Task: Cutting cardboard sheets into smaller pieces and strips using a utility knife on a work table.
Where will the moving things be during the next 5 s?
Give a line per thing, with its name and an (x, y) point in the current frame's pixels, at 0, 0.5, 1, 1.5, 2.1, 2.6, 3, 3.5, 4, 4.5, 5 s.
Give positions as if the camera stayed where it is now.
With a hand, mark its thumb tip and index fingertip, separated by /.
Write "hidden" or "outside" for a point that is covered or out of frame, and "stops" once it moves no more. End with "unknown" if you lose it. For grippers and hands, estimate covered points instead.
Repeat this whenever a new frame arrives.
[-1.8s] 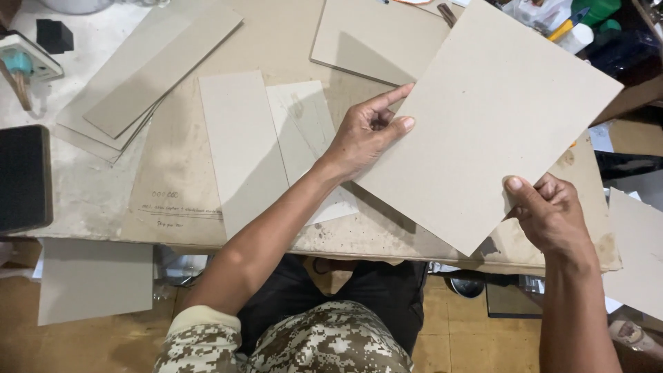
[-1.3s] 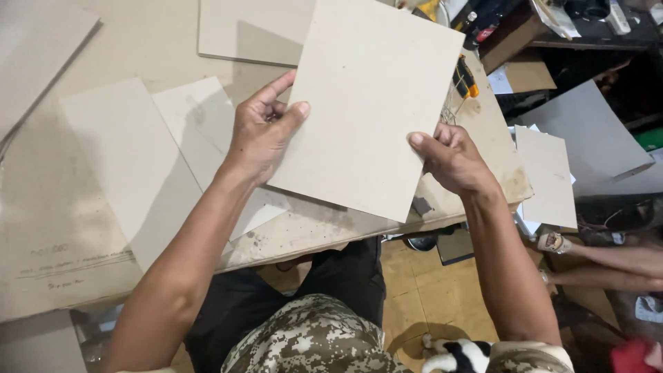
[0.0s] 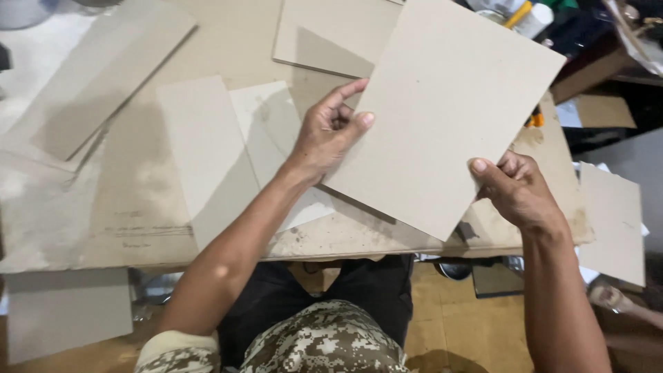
large grey cardboard sheet stack: (443, 116) (424, 149) (404, 199) (409, 227) (402, 222) (345, 220) (233, 203) (225, 179) (223, 172) (225, 173) (233, 178)
left hand: (370, 117)/(365, 80) (373, 118)/(380, 86) (381, 157)/(392, 142) (384, 188)/(397, 170) (385, 186)/(394, 172) (313, 173)/(319, 166) (195, 158)/(210, 146) (198, 135)/(206, 122) (198, 130)/(204, 117) (198, 131)/(203, 119) (203, 132)/(217, 120)
right hand: (477, 164)/(476, 176) (449, 222)/(448, 209) (421, 249)/(418, 257) (420, 282)/(409, 290) (409, 278)/(403, 283) (352, 276)/(345, 274) (263, 291)/(259, 262) (251, 260)/(229, 239) (262, 247)/(236, 232) (261, 250)/(242, 233) (249, 206)/(243, 168)

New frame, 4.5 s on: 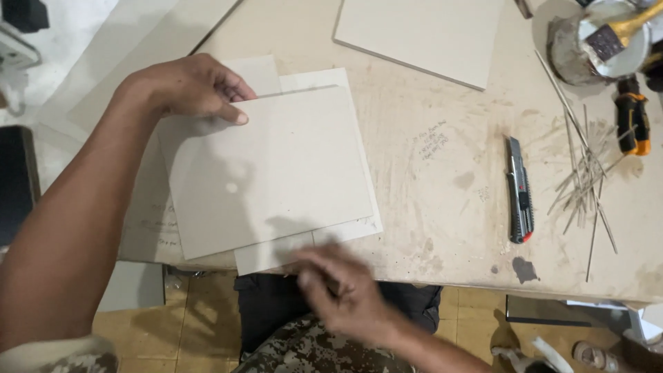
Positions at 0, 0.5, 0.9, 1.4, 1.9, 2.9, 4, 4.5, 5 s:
large grey cardboard sheet stack: (267, 170) (275, 174) (271, 164) (253, 164) (227, 175) (237, 166) (260, 174) (258, 173) (255, 168)
left hand: (244, 121)/(249, 105) (247, 117)/(263, 104) (235, 114)/(248, 80) (133, 267)/(141, 233) (166, 282)/(157, 248) (192, 217)/(152, 182) (199, 219)/(181, 200) (200, 219)/(180, 199) (203, 216)/(195, 199)
right hand: (301, 276)/(283, 255) (290, 213)/(288, 169) (287, 206)/(291, 164) (286, 213)/(289, 168) (291, 213)/(288, 172) (280, 214)/(284, 167) (367, 162)/(369, 153) (362, 164)/(363, 154) (318, 172)/(327, 144)

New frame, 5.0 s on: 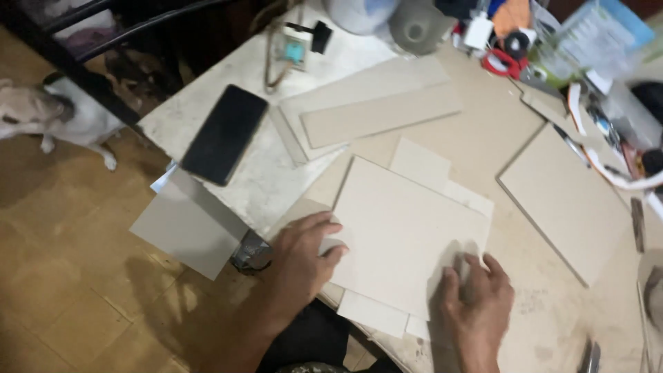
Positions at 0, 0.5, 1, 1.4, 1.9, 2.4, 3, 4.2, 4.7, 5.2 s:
large grey cardboard sheet stack: (404, 238) (394, 232) (389, 226) (379, 224) (382, 225) (384, 229) (379, 223) (397, 237) (405, 238) (408, 238)
left hand: (346, 250)/(342, 230) (345, 249)/(342, 226) (337, 252)/(338, 232) (310, 245)/(320, 237) (316, 255)/(324, 239) (314, 257)/(318, 249) (299, 227)/(323, 231) (368, 267)/(366, 241) (414, 275)/(413, 213) (418, 288)/(402, 226)
right hand: (450, 274)/(467, 257) (360, 187)/(355, 160) (362, 184)/(351, 159) (360, 185)/(352, 161) (360, 183)/(351, 161) (355, 183)/(352, 158) (356, 185)/(351, 160) (357, 184)/(356, 155) unknown

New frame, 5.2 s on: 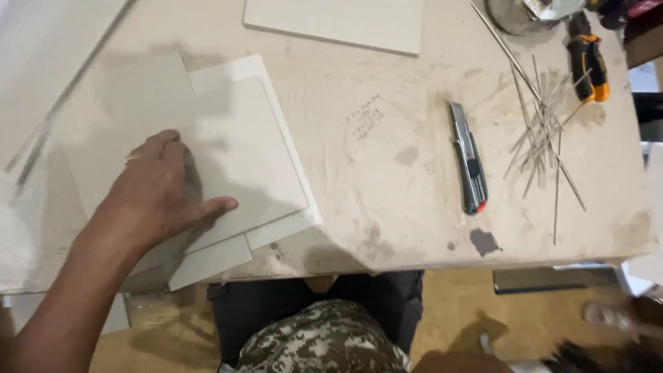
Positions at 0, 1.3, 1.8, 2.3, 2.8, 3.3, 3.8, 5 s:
utility knife: (468, 159) (436, 154) (298, 133) (281, 126) (278, 125) (278, 120) (290, 150) (331, 253)
left hand: (238, 210)/(184, 165) (294, 207)/(258, 110) (284, 208)/(256, 111) (280, 209)/(255, 109) (281, 214)/(256, 109) (286, 213)/(258, 110) (279, 217)/(258, 112) (287, 214)/(258, 110)

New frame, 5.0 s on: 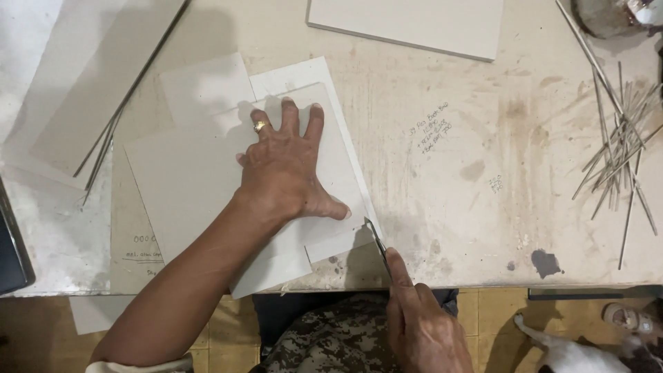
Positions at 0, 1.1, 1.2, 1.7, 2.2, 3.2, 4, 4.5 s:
utility knife: (385, 259) (359, 143) (349, 134) (344, 128) (343, 126) (373, 218) (388, 263) (353, 139)
right hand: (390, 299)/(392, 251) (363, 169)/(368, 128) (355, 158)/(358, 116) (348, 150)/(352, 110) (350, 140)/(344, 100) (380, 251)/(378, 201) (398, 302)/(402, 259) (358, 165)/(362, 120)

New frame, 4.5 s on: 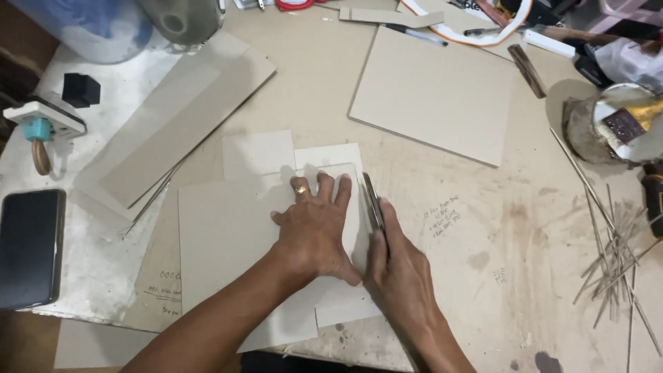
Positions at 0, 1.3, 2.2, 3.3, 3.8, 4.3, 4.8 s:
utility knife: (375, 214) (369, 207) (390, 329) (370, 207) (368, 208) (368, 205) (383, 277)
right hand: (377, 239)/(385, 200) (378, 219)/(375, 191) outside/(399, 323) (375, 228)/(381, 192) (372, 227)/(377, 191) (374, 218)/(374, 188) (385, 308)/(389, 263)

